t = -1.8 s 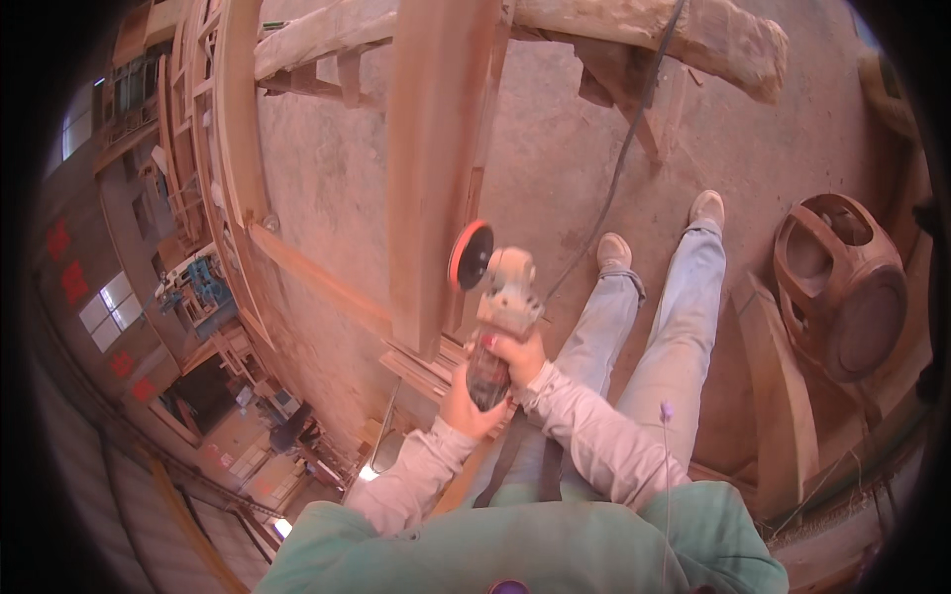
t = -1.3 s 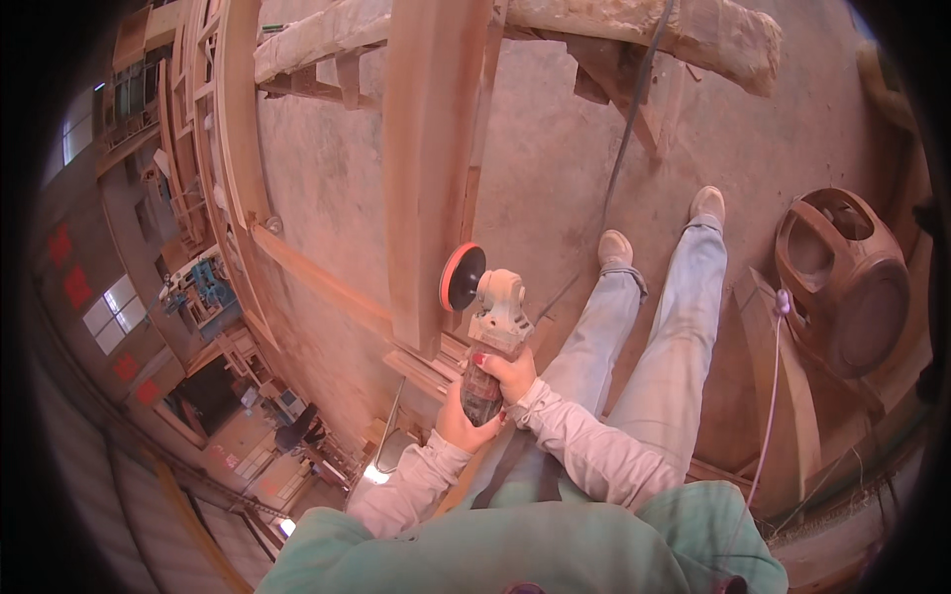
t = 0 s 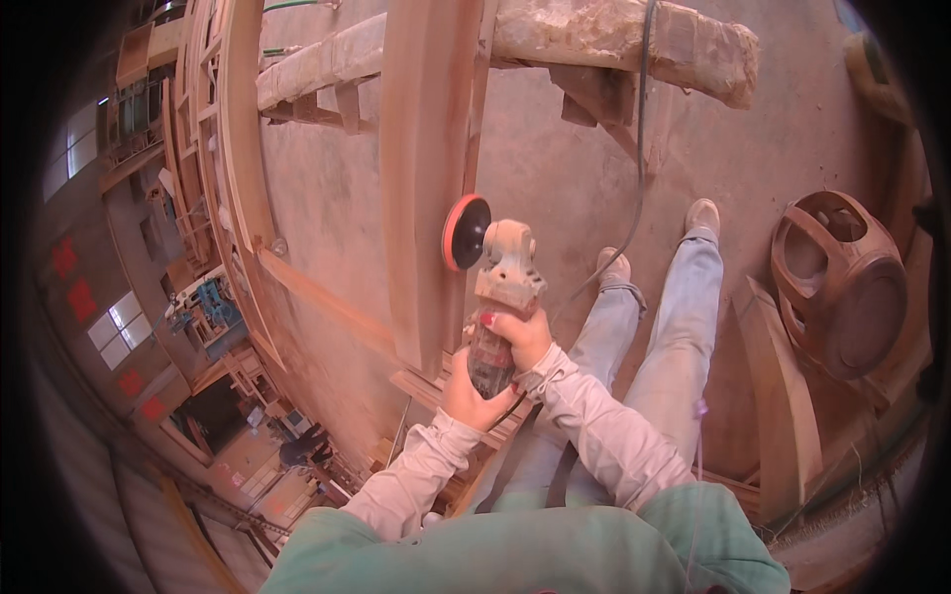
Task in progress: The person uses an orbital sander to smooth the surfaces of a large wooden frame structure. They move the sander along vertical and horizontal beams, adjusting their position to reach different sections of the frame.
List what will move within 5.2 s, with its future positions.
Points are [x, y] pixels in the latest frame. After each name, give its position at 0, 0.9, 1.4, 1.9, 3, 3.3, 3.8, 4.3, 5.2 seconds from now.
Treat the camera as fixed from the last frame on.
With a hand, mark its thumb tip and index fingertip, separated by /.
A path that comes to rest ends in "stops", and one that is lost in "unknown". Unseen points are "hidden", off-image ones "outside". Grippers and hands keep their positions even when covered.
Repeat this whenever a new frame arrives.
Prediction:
corded sander with orange disc: [504, 294] [521, 200] [519, 346] [649, 357] hidden hidden hidden hidden hidden
left hand: [515, 374]/[481, 336] [528, 310]/[491, 271] [537, 438]/[497, 397] [602, 521]/[537, 451] [562, 369]/[617, 220] unknown
right hand: [491, 306]/[485, 282] [504, 230]/[498, 210] [508, 376]/[502, 348] [639, 373]/[607, 334] unknown

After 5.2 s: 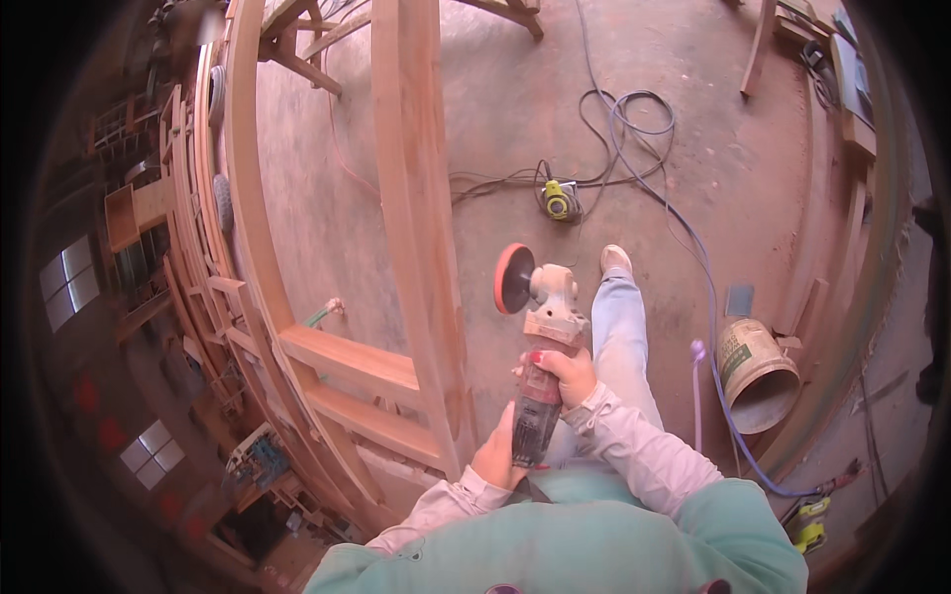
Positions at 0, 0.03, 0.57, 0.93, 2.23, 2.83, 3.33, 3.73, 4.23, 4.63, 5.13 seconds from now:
corded sander with orange disc: [547, 342] [544, 334] [454, 287] [447, 281] [446, 263] [441, 226] [446, 264] [486, 308] [502, 293] [428, 290] [355, 193]
left hand: [542, 462]/[512, 401] [542, 458]/[508, 394] [482, 376]/[443, 346] [470, 369]/[437, 340] [468, 353]/[437, 322] [463, 322]/[433, 291] [476, 356]/[443, 325] [510, 408]/[463, 366] [509, 420]/[469, 353] [457, 412]/[436, 361] [395, 327]/[380, 285]
right hand: [541, 354]/[534, 336] [535, 348]/[527, 331] [443, 304]/[437, 291] [434, 293]/[430, 285] [434, 266]/[429, 260] [427, 239]/[422, 234] [433, 280]/[427, 276] [474, 318]/[468, 306] [489, 295]/[483, 281] [405, 305]/[405, 287] [321, 215]/[328, 197]

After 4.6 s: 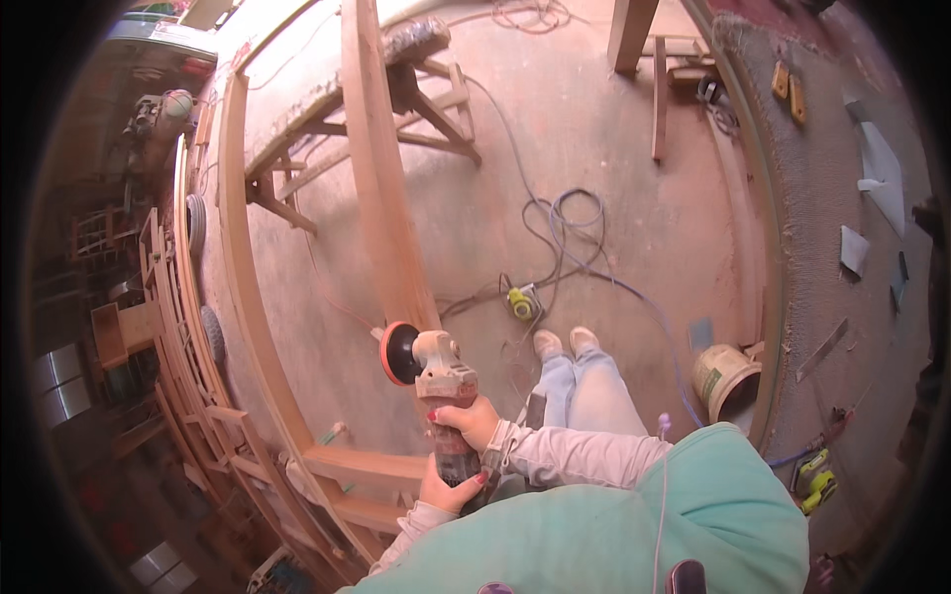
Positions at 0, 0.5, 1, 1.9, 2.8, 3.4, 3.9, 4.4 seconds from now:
corded sander with orange disc: [447, 401] [387, 343] [410, 130] [382, 12] outside stops
left hand: [485, 477]/[461, 449] [434, 428]/[412, 403] [450, 167]/[420, 185] [392, 17]/[373, 34] outside outside outside outside/[362, 1]
right hand: [435, 413]/[430, 401] [371, 361]/[368, 347] [397, 127]/[392, 137] [374, 7]/[370, 19] outside stops

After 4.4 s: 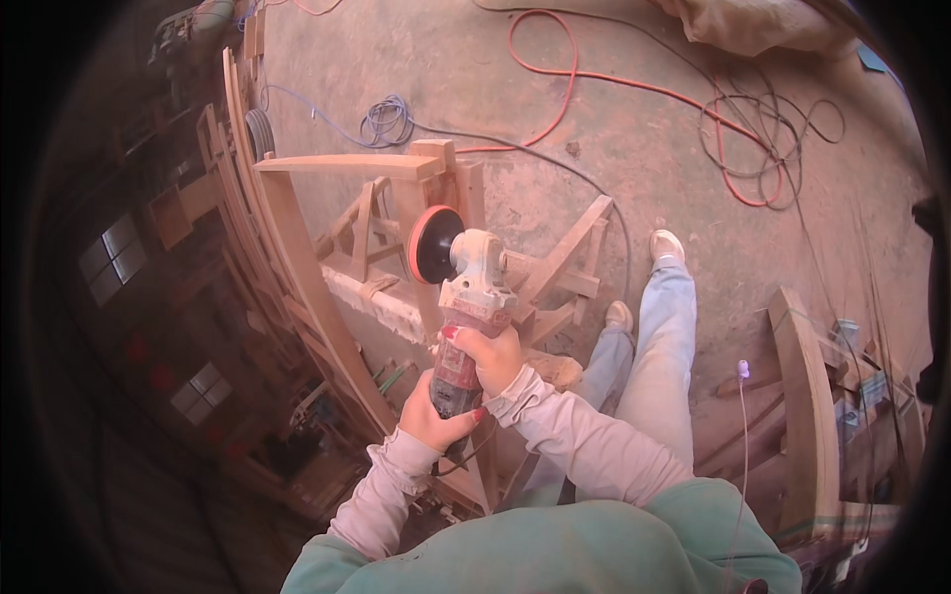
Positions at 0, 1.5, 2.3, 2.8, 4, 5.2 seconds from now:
corded sander with orange disc: [471, 316] [475, 314] [471, 346] [476, 320] [475, 367] [474, 351]
left hand: [479, 407]/[456, 368] [488, 413]/[463, 373] [481, 435]/[459, 396] [485, 418]/[463, 384] [483, 452]/[460, 415] [478, 444]/[458, 414]
right hand: [455, 326]/[451, 312] [462, 331]/[458, 316] [459, 356]/[454, 342] [463, 338]/[456, 326] [463, 379]/[457, 364] [462, 368]/[456, 358]

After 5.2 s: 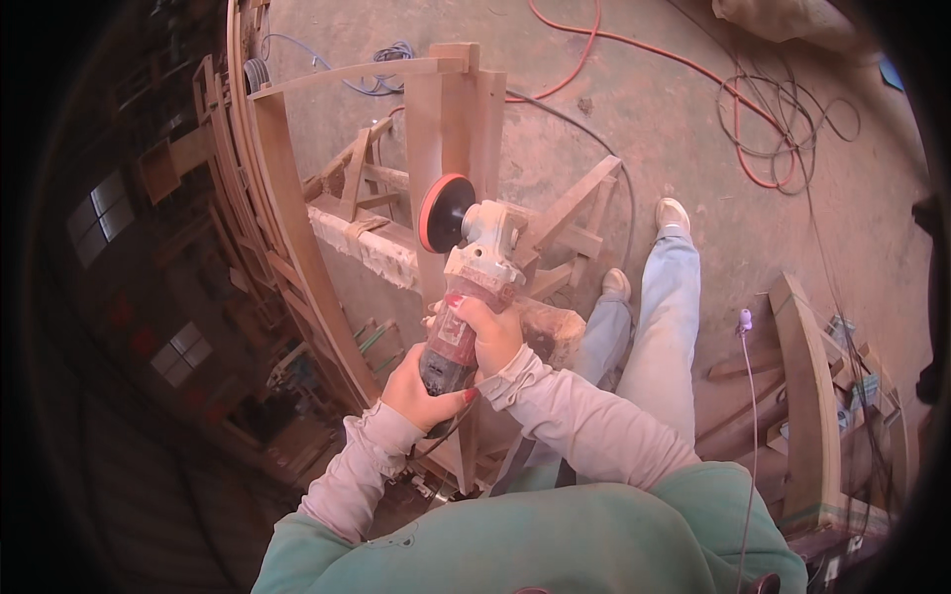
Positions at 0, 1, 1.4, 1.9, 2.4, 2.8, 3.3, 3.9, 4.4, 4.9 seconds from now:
corded sander with orange disc: [473, 290] [484, 427] [503, 449] [518, 461] [508, 466] [518, 454] [543, 442] [567, 398] [534, 330] [486, 320]
left hand: [470, 400]/[447, 364] [494, 490]/[478, 456] [502, 516]/[477, 472] [517, 525]/[488, 485] [512, 523]/[496, 478] [476, 500]/[470, 475] [472, 472]/[466, 459] [447, 403]/[451, 398] [522, 367]/[528, 358] [498, 353]/[498, 340]
right hand: [459, 306]/[451, 296] [471, 441]/[470, 424] [496, 449]/[497, 435] [521, 446]/[519, 437] [505, 449]/[506, 443] [509, 445]/[515, 432] [535, 437]/[543, 426] [563, 382]/[570, 376] [533, 336]/[537, 332] [478, 333]/[484, 325]

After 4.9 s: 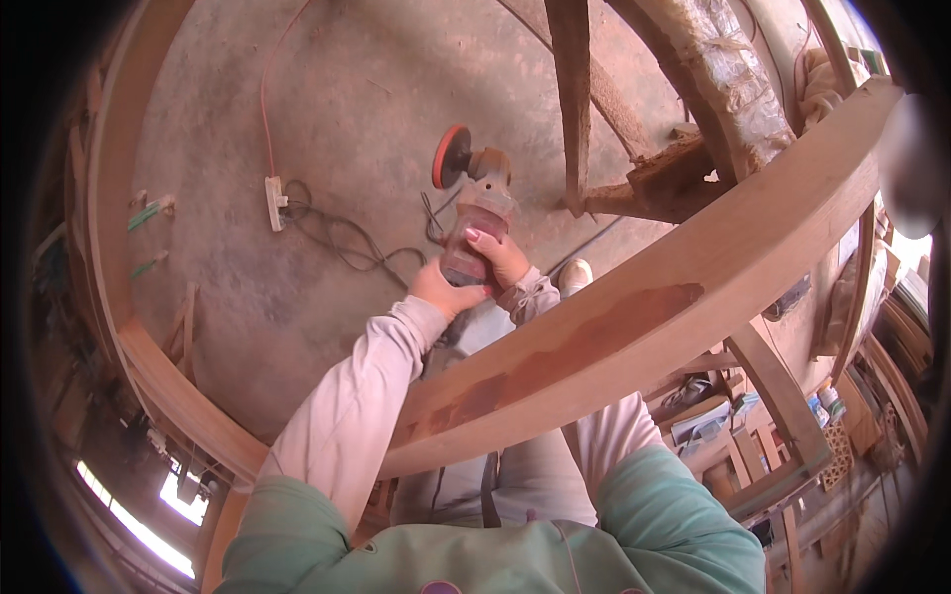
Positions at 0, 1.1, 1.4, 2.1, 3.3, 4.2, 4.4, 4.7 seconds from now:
right hand: [472, 232]/[460, 224] [751, 428]/[745, 420] [852, 387]/[846, 382] [865, 404]/[861, 401] unknown

